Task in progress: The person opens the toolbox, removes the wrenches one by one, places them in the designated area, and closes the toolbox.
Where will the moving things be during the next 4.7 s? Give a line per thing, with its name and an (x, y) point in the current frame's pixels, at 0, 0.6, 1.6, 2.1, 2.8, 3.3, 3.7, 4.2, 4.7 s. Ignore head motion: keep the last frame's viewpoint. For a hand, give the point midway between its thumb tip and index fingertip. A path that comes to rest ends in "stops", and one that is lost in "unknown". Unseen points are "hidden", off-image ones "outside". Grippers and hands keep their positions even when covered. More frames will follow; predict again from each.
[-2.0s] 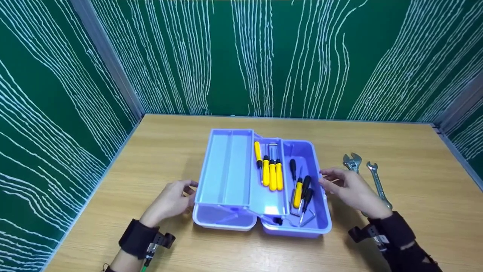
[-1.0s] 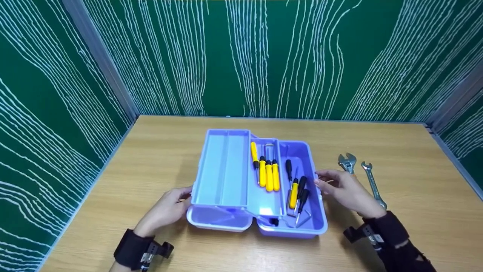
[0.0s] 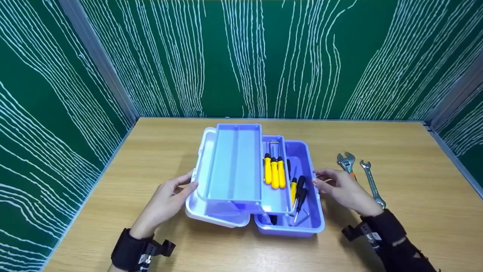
purple toolbox with white lid and pink handle: (258, 183) (259, 181) (265, 179) (271, 177) (275, 177) (278, 177) (280, 177) stops
left hand: (206, 175) (206, 169) (223, 172) (239, 165) (257, 173) (272, 174) (289, 177) (304, 182) (314, 187)

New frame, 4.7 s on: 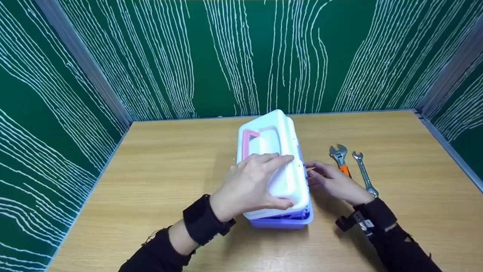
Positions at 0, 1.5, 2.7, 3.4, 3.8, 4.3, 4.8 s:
left hand: (303, 180) (321, 194) (265, 162) stops
right hand: (313, 169) (312, 168) (312, 167) (311, 166) (314, 166) (324, 157) (319, 157)

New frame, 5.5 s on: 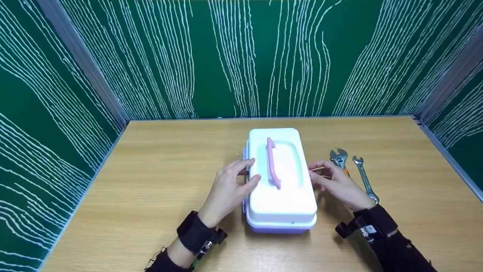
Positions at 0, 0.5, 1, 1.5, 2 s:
left hand: (267, 167) (267, 167) (267, 167) (275, 161) (292, 159)

